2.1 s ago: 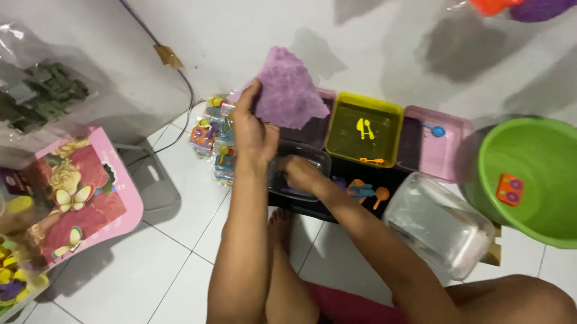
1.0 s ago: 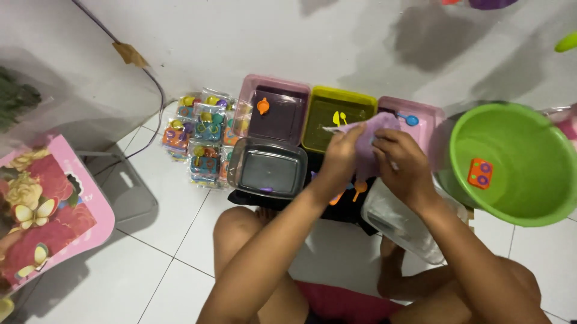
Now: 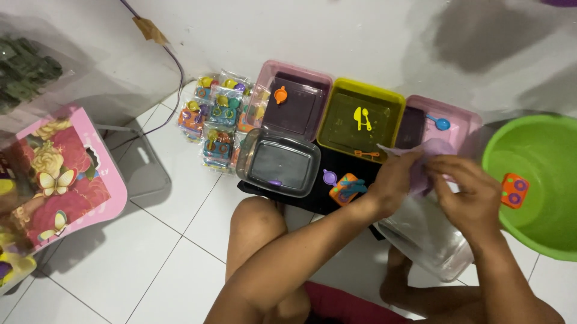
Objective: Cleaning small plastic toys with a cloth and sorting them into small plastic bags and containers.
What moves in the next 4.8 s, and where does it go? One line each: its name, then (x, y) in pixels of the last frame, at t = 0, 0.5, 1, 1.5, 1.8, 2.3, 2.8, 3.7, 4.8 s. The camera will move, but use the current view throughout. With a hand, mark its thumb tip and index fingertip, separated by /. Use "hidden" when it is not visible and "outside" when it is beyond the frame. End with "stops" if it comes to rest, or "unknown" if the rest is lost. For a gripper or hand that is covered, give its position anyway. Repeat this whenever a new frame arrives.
purple and grey cleaning cloth: (424, 162) (421, 155) (420, 156) (323, 82) (285, 69) (265, 65) (277, 71) (321, 101) (417, 155)
small purple toy knife: (275, 183) (275, 183) (275, 183) hidden hidden hidden hidden (369, 138) hidden
left hand: (415, 165)/(424, 156) (412, 145)/(420, 163) (407, 136)/(417, 147) (295, 70)/(315, 68) (271, 60)/(293, 57) (254, 57)/(277, 55) (261, 61)/(282, 57) (323, 84)/(325, 98) (393, 133)/(401, 141)
right hand: (435, 177)/(431, 166) (437, 171)/(434, 161) (426, 163)/(422, 163) (361, 186)/(357, 181) (313, 173)/(308, 166) (264, 174)/(264, 162) (279, 167)/(276, 163) (368, 143)/(371, 136) (415, 162)/(411, 164)

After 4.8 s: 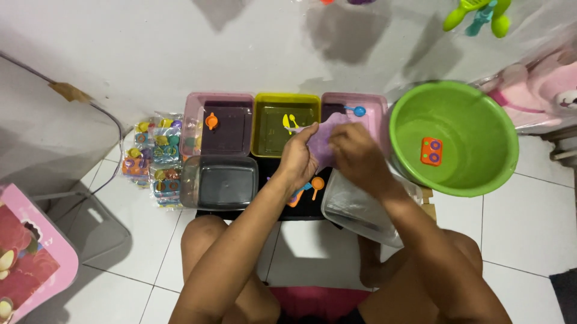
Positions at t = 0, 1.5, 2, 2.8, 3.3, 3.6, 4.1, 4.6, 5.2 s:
purple and grey cleaning cloth: (326, 137) (218, 180) stops
orange toy stove: (295, 197) (295, 197) (295, 197) (295, 197) (295, 197) (295, 197) (295, 197) (293, 191) (289, 178)
small clear plastic bag: hidden hidden hidden (363, 188) (337, 172) (324, 143) (284, 137) (278, 138) (272, 123)
left hand: (314, 124)/(323, 129) (217, 120)/(170, 94) unknown
right hand: (330, 144)/(331, 146) (251, 253)/(248, 221) (237, 294)/(236, 267) (355, 174)/(352, 168) (358, 160)/(351, 159) (350, 152)/(333, 151) (318, 177)/(320, 179) (306, 190)/(293, 173) (293, 190)/(301, 179)

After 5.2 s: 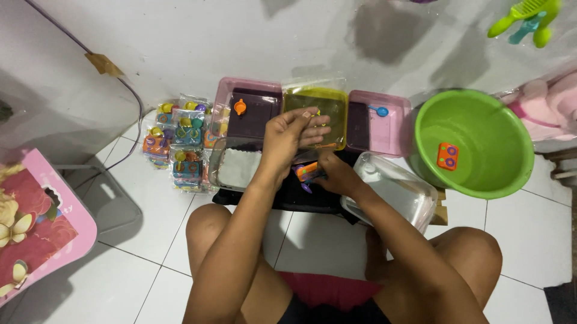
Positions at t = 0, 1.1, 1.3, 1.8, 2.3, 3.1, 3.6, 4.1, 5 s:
orange toy stove: (309, 171) (459, 118) (459, 123) (453, 142) (440, 149) (437, 154) (423, 138) (422, 137) (435, 139)
small clear plastic bag: (313, 112) (357, 148) (371, 159) (359, 171) (356, 174) (363, 170) (367, 152) (369, 145) (373, 141)
left hand: (306, 115)/(315, 112) (351, 154)/(351, 152) (362, 164)/(363, 164) (366, 164)/(368, 162) (369, 169)/(370, 162) (374, 162)/(372, 152) (367, 144)/(364, 136) (357, 130)/(359, 131) (367, 132)/(369, 126)
right hand: (311, 183)/(320, 172) (428, 114)/(446, 98) (417, 118)/(432, 103) (400, 129)/(393, 118) (382, 145)/(383, 123) (385, 143)/(385, 134) (393, 136)/(388, 129) (390, 138)/(387, 132) (386, 139)/(385, 136)

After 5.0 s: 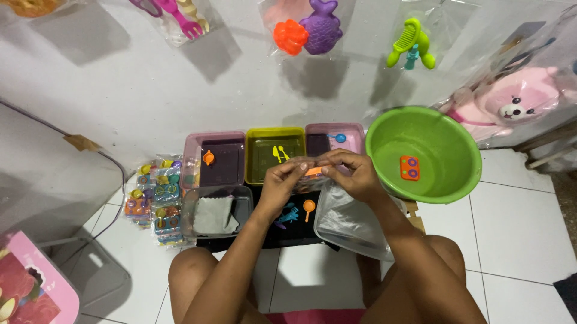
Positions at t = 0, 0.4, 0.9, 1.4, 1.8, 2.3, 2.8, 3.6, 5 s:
orange toy stove: (313, 172) (316, 168) (323, 168) (323, 181) (330, 177) (330, 183) (331, 183) (324, 186) (262, 186)
small clear plastic bag: (313, 173) (318, 168) (323, 161) (325, 172) (327, 168) (329, 169) (326, 169) (326, 161) (261, 163)
left hand: (306, 166)/(309, 160) (320, 188)/(316, 171) (317, 192)/(316, 184) (317, 203)/(316, 185) (321, 194)/(319, 180) (320, 182)/(320, 179) (319, 185)/(318, 183) (317, 188)/(313, 185) (242, 153)/(250, 146)
right hand: (322, 169)/(321, 167) (328, 161)/(325, 159) (334, 156)/(331, 161) (330, 161)/(331, 159) (333, 155)/(334, 162) (331, 155)/(331, 162) (331, 155)/(332, 161) (335, 150)/(347, 136) (297, 184)/(292, 177)

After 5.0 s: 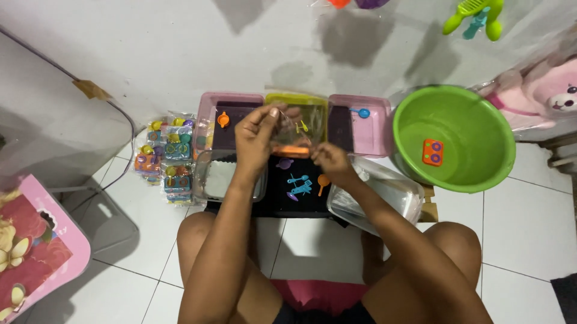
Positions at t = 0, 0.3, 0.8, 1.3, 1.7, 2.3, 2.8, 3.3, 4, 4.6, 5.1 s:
orange toy stove: (291, 150) (277, 142) (279, 148) (283, 152) (284, 149) (312, 152) (328, 179) (330, 178) (342, 168) (342, 159) (339, 157)
small clear plastic bag: (293, 126) (281, 114) (285, 117) (290, 119) (292, 114) (331, 130) (338, 153) (338, 149) (355, 138) (353, 136) (347, 133)
small purple toy knife: (292, 196) (292, 196) (292, 196) (288, 201) (307, 181) (358, 126) (358, 132) (351, 131) (373, 124) (353, 149) (346, 150)
left hand: (274, 112)/(283, 105) (263, 104)/(269, 99) (267, 106)/(273, 101) (273, 107)/(279, 103) (275, 106)/(283, 102) (316, 126)/(320, 120) (335, 138)/(342, 129) (331, 133)/(338, 125) (342, 175)/(352, 158) (336, 161)/(343, 152) (334, 160)/(341, 149)
right hand: (320, 153)/(315, 146) (304, 189)/(302, 189) (303, 187)/(301, 182) (291, 200)/(287, 197) (292, 199)/(291, 196) (357, 132)/(363, 123) (357, 134)/(362, 124) (352, 139)/(353, 125) (371, 131)/(377, 120) (364, 136)/(364, 119) (366, 129)/(364, 122)

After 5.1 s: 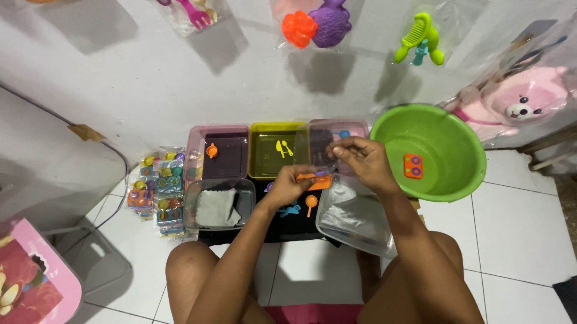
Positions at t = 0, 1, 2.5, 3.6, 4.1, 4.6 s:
orange toy stove: (316, 181) (317, 169) (323, 162) (271, 186) stops
small clear plastic bag: (320, 157) (317, 164) (319, 156) (269, 160) (269, 153) (268, 152)
left hand: (313, 183)/(319, 173) (307, 170)/(314, 163) (307, 165)/(310, 157) (261, 144)/(267, 142) (259, 143)/(269, 137) (256, 141)/(267, 134)
right hand: (334, 153)/(332, 147) (335, 170)/(329, 160) (330, 159)/(328, 148) (283, 223)/(274, 215) (278, 221)/(274, 216) (287, 198)/(282, 197)

